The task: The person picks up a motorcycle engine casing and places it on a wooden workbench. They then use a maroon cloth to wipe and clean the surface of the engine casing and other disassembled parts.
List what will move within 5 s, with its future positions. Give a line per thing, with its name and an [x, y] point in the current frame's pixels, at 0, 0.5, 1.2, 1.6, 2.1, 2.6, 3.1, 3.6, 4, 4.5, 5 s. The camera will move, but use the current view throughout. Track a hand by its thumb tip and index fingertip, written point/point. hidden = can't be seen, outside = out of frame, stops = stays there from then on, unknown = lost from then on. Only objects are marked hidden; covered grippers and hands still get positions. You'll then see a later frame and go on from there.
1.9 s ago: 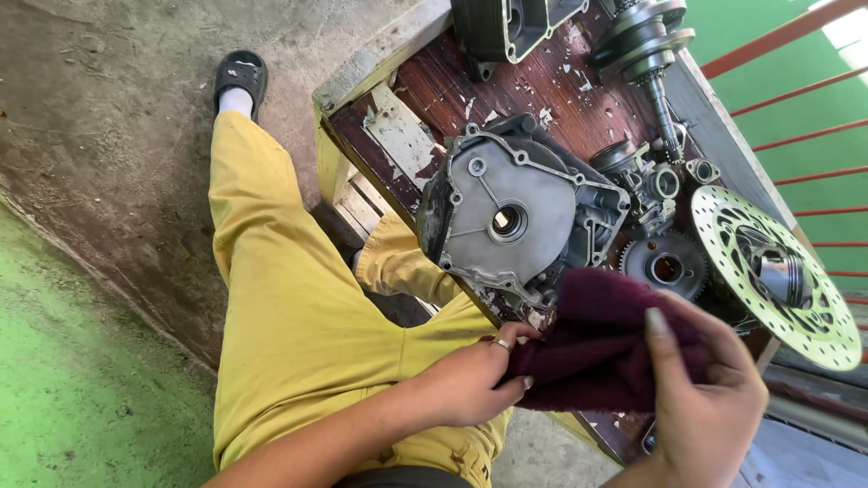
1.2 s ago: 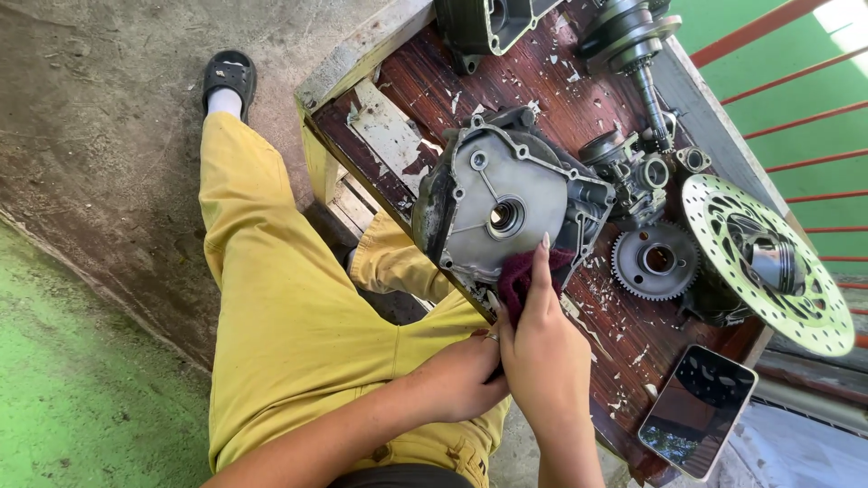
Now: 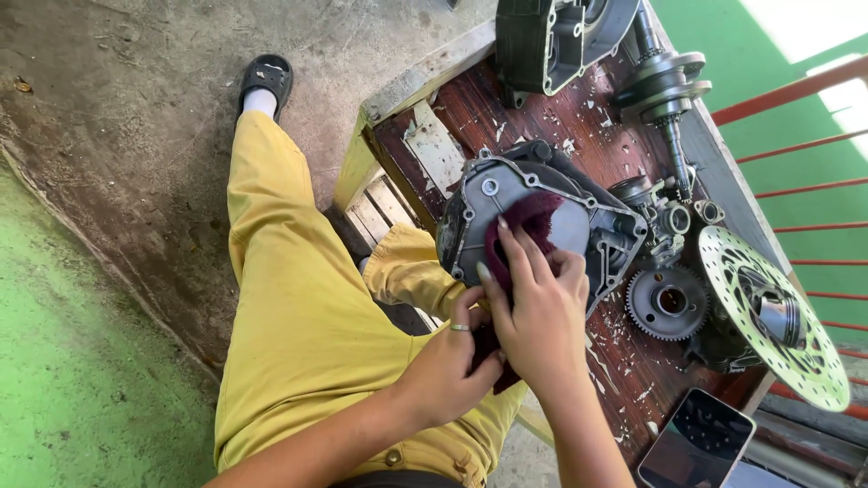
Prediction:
maroon cloth: [513, 264] [506, 255] [501, 240] [501, 246] [530, 289] [521, 335] [479, 328] [479, 345] [422, 293] [395, 298] [421, 333]
left hand: [497, 356]/[487, 292] [485, 354]/[479, 291] [477, 342]/[477, 295] [477, 340]/[480, 315] [478, 349]/[491, 317] [469, 359]/[485, 279] [447, 338]/[480, 280] [443, 346]/[464, 293] [347, 276]/[346, 246] [364, 326]/[357, 276] [389, 280]/[389, 242]
right hand: [482, 275]/[502, 224] [467, 267]/[492, 202] [455, 246]/[492, 186] [437, 232]/[469, 174] [510, 295]/[564, 245] [539, 353]/[590, 308] [476, 342]/[527, 305] [491, 363]/[541, 325] [468, 329]/[459, 314] [365, 417]/[385, 338] [431, 371]/[434, 347]

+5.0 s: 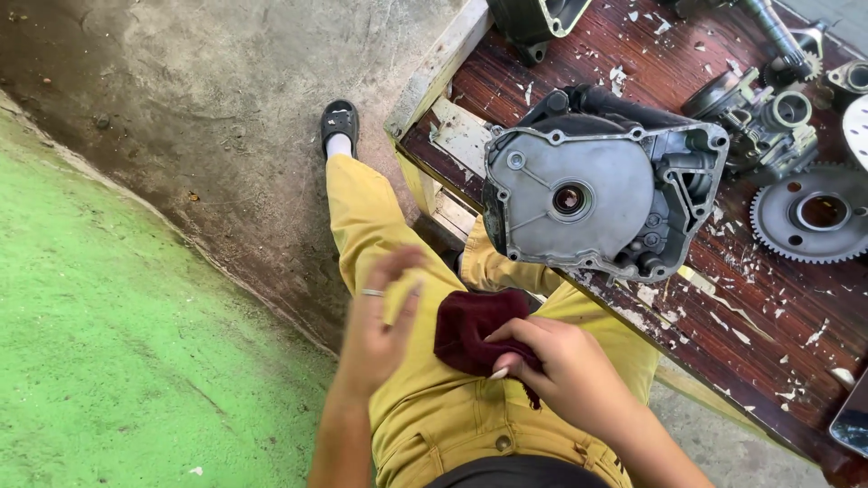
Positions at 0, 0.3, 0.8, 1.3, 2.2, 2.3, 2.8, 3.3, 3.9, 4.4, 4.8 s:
maroon cloth: [481, 332] [490, 354] [403, 321] [461, 281] [469, 272] [468, 269] [470, 273] [472, 298] [472, 300] [468, 305] [465, 292]
left hand: [425, 291]/[419, 255] [471, 358]/[488, 357] [441, 359]/[461, 325] [454, 280]/[463, 232] [472, 246]/[476, 242] [474, 241]/[475, 235] [469, 252]/[473, 241] [472, 273]/[478, 272] [467, 279]/[478, 266] [458, 287]/[469, 272] [466, 266]/[469, 278]
right hand: [498, 368]/[500, 343] [522, 350]/[525, 339] [451, 362]/[453, 287] [439, 347]/[446, 313] [447, 327]/[450, 291] [449, 322]/[449, 286] [448, 335]/[453, 311] [447, 355]/[456, 336] [447, 359]/[461, 342] [446, 363]/[458, 343] [445, 351]/[459, 330]

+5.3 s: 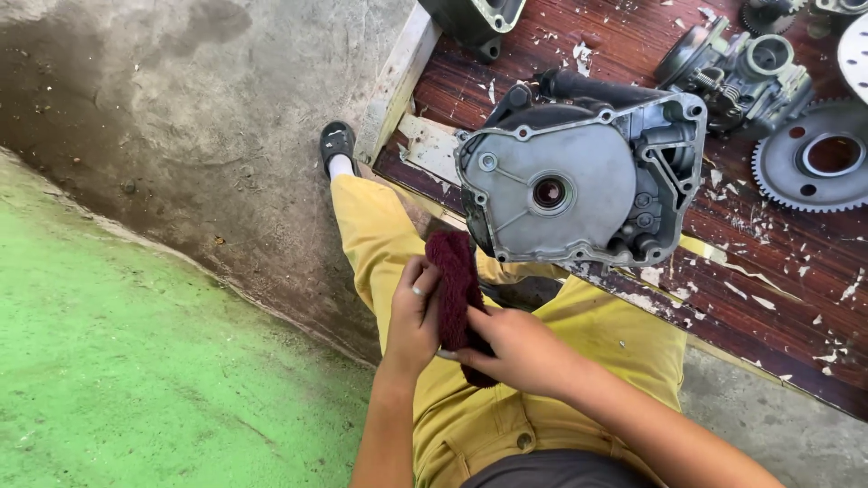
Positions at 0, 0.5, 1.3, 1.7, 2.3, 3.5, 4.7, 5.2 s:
maroon cloth: [457, 298] [468, 323] [477, 304] [488, 337] [487, 315] [480, 298] [477, 291] [466, 308]
left hand: [441, 279]/[454, 290] [456, 314]/[465, 300] [456, 300]/[465, 268] [476, 325]/[482, 294] [472, 303]/[489, 283] [467, 277]/[478, 255] [453, 267]/[461, 260] [443, 293]/[457, 269]
right hand: [454, 360]/[469, 334] [472, 374]/[481, 351] [476, 363]/[482, 337] [488, 386]/[504, 364] [485, 376]/[487, 356] [480, 358]/[493, 341] [471, 352]/[485, 331] [467, 370]/[478, 349]

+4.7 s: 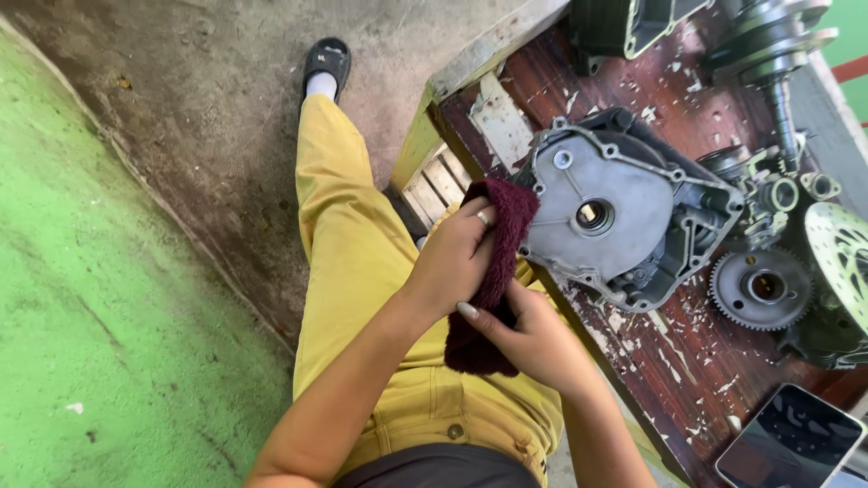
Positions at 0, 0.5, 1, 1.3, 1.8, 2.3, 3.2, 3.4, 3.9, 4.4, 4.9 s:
maroon cloth: [496, 271] [474, 282] [492, 270] [493, 264] [490, 298] [497, 275] [491, 285] [494, 283] [506, 280] [503, 273] [512, 270]
left hand: [492, 239]/[500, 236] [467, 259]/[486, 243] [489, 244]/[490, 233] [489, 239]/[485, 232] [486, 274]/[493, 258] [486, 250]/[486, 240] [487, 259]/[498, 252] [491, 263]/[498, 250] [502, 263]/[496, 255] [502, 253]/[498, 240] [501, 249]/[499, 243]
right hand: [462, 325]/[472, 310] [447, 339]/[453, 324] [463, 325]/[469, 306] [469, 322]/[468, 305] [462, 343]/[462, 333] [472, 323]/[476, 315] [466, 329]/[465, 318] [469, 329]/[469, 317] [482, 333]/[480, 321] [478, 324]/[476, 312] [478, 321]/[473, 298]

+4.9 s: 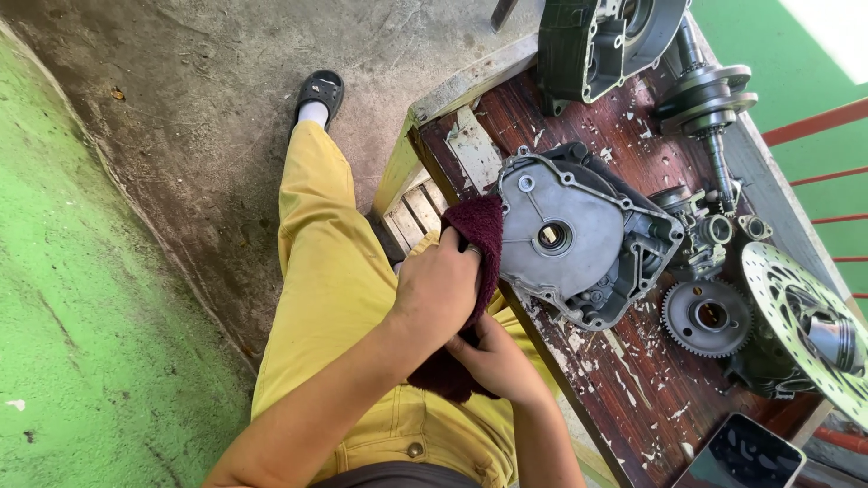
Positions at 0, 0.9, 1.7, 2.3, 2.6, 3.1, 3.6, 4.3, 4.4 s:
maroon cloth: [477, 291] [470, 265] [478, 292] [460, 301] [447, 311] [468, 286] [465, 290] [452, 301] [456, 303]
left hand: [467, 270]/[466, 266] [467, 224]/[468, 221] [479, 272]/[472, 265] [463, 254]/[459, 253] [445, 285]/[437, 282] [473, 249]/[468, 243] [466, 257]/[467, 255] [461, 280]/[455, 270] [461, 277]/[458, 265]
right hand: [443, 340]/[440, 318] [465, 302]/[450, 278] [474, 339]/[462, 304] [456, 332]/[451, 293] [447, 351]/[438, 321] [465, 330]/[459, 291] [452, 335]/[442, 305] [444, 349]/[438, 316] [447, 350]/[440, 318]

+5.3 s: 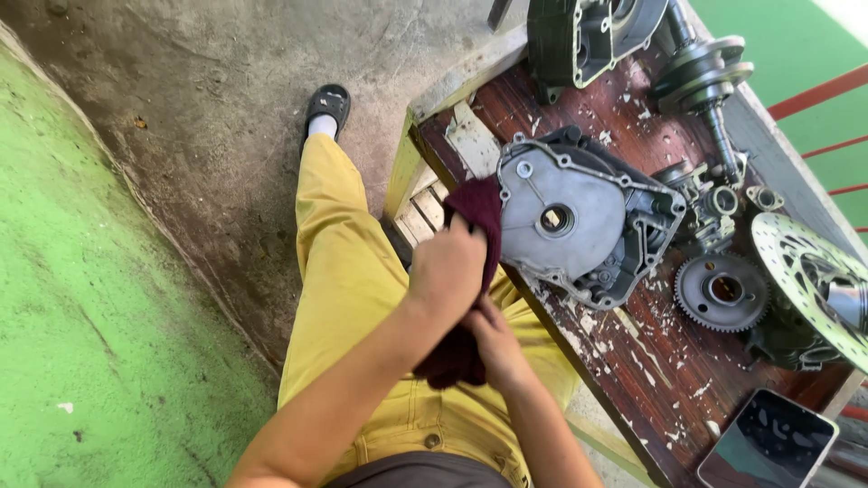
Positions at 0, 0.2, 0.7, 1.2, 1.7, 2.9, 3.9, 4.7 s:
maroon cloth: [472, 278] [476, 295] [475, 284] [470, 270] [464, 309] [490, 298] [461, 284] [483, 295]
left hand: [470, 246]/[475, 240] [476, 261]/[480, 257] [479, 253]/[480, 252] [472, 207]/[459, 207] [458, 291]/[452, 283] [487, 289]/[482, 284] [453, 245]/[459, 235] [481, 275]/[474, 266]
right hand: [458, 318]/[463, 286] [463, 335]/[469, 300] [474, 332]/[471, 305] [469, 307]/[460, 275] [460, 359]/[451, 328] [487, 363]/[477, 340] [441, 312]/[441, 286] [478, 345]/[467, 340]

